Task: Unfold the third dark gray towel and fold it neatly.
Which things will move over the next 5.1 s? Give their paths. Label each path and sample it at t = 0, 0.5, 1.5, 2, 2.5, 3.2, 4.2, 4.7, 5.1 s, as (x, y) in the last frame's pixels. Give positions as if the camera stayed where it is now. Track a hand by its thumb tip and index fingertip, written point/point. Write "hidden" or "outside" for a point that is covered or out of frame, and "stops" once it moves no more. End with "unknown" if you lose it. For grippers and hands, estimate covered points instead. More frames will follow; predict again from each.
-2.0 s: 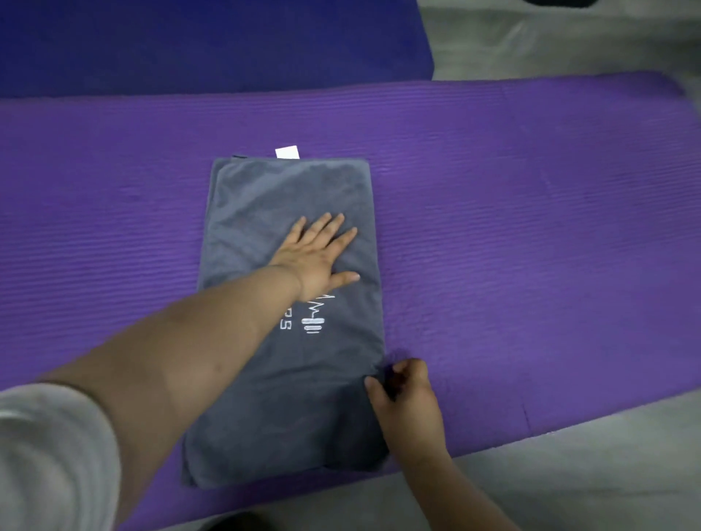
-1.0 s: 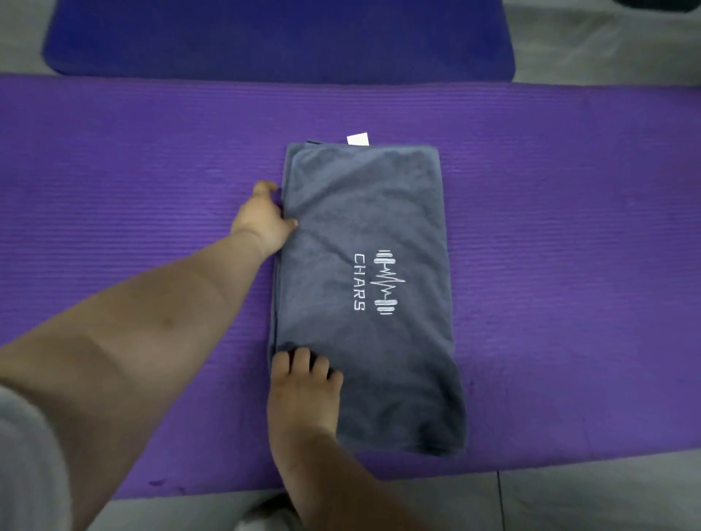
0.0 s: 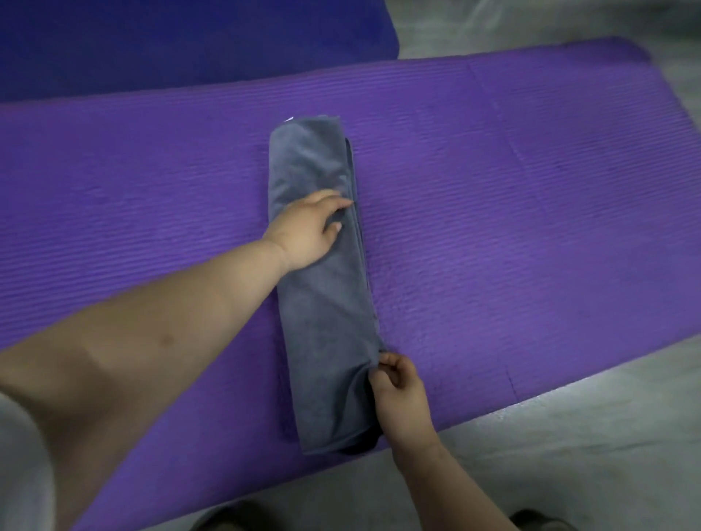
dark gray towel with white logo: (325, 287) (329, 288) (326, 280) (310, 292) (304, 258) (307, 244) (301, 251) (284, 268) (291, 255)
left hand: (340, 219)/(348, 192) (351, 201)/(343, 155) (318, 436)/(330, 400) (270, 400)/(297, 369) (248, 265)/(265, 249) (297, 243)/(267, 217) (242, 307)/(271, 269) (224, 317)/(248, 262) (286, 233)/(248, 233)
right hand: (362, 365)/(366, 358) (392, 386)/(393, 338) (381, 420)/(365, 398) (356, 325)/(344, 354) (307, 323)/(308, 298) (317, 241)/(344, 221) (332, 319)/(328, 270) (327, 243)/(320, 267) (332, 220)/(338, 244)

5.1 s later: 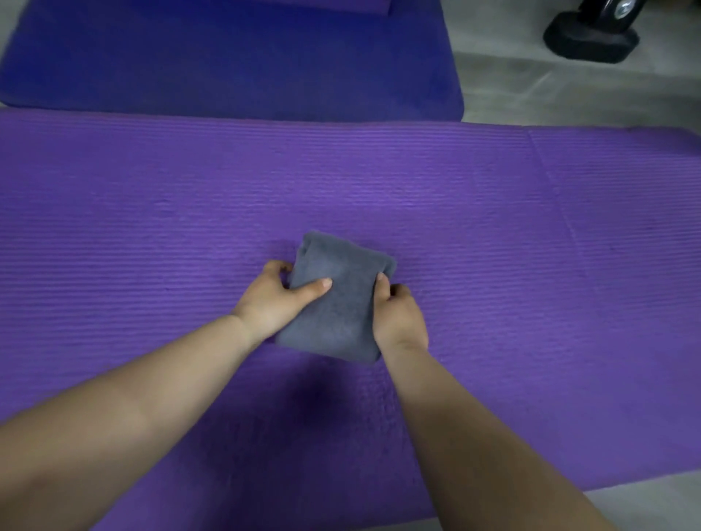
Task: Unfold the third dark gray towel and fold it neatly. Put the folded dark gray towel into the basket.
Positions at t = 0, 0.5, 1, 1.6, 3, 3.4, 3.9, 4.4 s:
dark gray towel with white logo: (336, 298) (334, 303) (347, 253) hidden hidden hidden outside outside
left hand: (338, 278)/(298, 268) (319, 289)/(312, 295) (330, 242)/(328, 232) unknown
right hand: (382, 270)/(381, 292) (378, 274)/(371, 292) (405, 211)/(353, 235) unknown

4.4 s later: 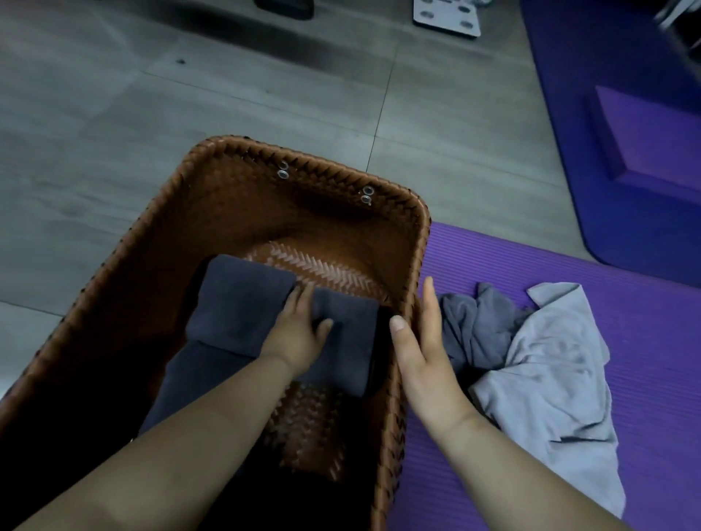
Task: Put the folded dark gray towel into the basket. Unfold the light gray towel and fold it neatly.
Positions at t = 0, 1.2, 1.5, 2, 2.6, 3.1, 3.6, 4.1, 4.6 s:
dark gray towel with white logo: (340, 342) (355, 337) (355, 337) (355, 337) (355, 337) (355, 337) (355, 337) (355, 337) hidden
light gray towel: (559, 389) (559, 389) (559, 389) (548, 393) (573, 383) (570, 383) outside hidden hidden
left hand: (331, 314)/(311, 274) (400, 304)/(400, 296) (602, 392)/(555, 370) (585, 494)/(578, 457) (666, 486)/(638, 419) (591, 402)/(639, 418) outside unknown
right hand: (388, 314)/(422, 270) (522, 377)/(512, 356) (576, 482)/(584, 489) (586, 519)/(582, 489) (626, 405)/(645, 428) (650, 453)/(633, 435) outside unknown

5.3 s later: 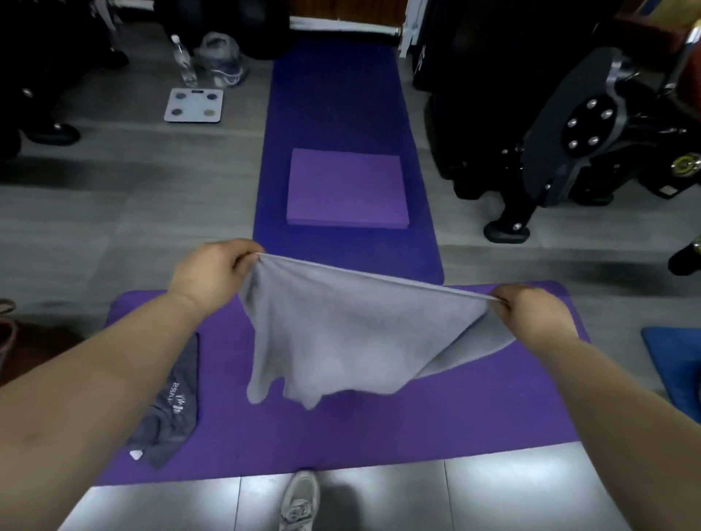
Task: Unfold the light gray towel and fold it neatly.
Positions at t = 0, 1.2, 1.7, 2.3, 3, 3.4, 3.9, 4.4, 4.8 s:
light gray towel: (356, 328) (369, 362) (355, 370) (368, 383) (382, 373) (386, 371) (385, 378) (377, 380) (378, 379)
left hand: (253, 250)/(261, 248) (326, 389)/(323, 366) (308, 397)/(298, 380) (380, 374)/(380, 352) (401, 387)/(394, 359) (403, 373)/(397, 347) (403, 389)/(397, 360) (403, 393)/(396, 367) (408, 390)/(394, 363)
right hand: (494, 294)/(489, 293) (444, 384)/(458, 384) (410, 390)/(414, 376) (452, 417)/(459, 407) (451, 323)/(454, 327) (470, 365)/(478, 358) (478, 405)/(480, 404) (455, 358)/(457, 356) (452, 343)/(451, 344)

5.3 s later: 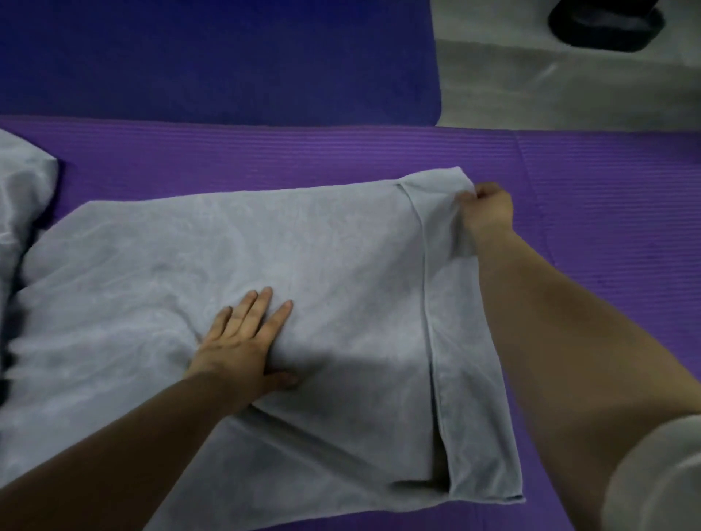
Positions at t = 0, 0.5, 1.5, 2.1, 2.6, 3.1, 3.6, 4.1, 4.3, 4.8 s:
light gray towel: (235, 345) (254, 343) (156, 354) (60, 351) outside (21, 358) outside outside outside outside
left hand: (310, 374)/(278, 284) (306, 365)/(293, 283) outside outside outside outside outside outside outside outside
right hand: (454, 198)/(456, 202) (481, 408)/(494, 420) (78, 300)/(89, 249) outside/(46, 291) (1, 326)/(21, 269) (9, 301)/(41, 247) outside/(29, 232) outside outside outside

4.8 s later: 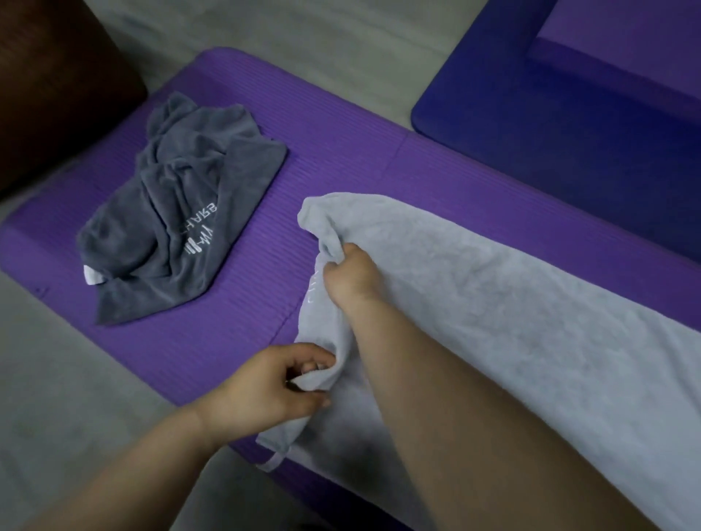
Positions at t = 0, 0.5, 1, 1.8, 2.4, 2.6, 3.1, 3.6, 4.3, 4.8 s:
light gray towel: (482, 367) (677, 490) outside outside outside outside outside outside outside outside
left hand: (337, 407)/(347, 377) (576, 466)/(550, 475) outside outside outside outside outside outside outside outside/(658, 399)
right hand: (329, 258)/(335, 252) (620, 289)/(634, 319) outside outside outside outside outside outside outside outside

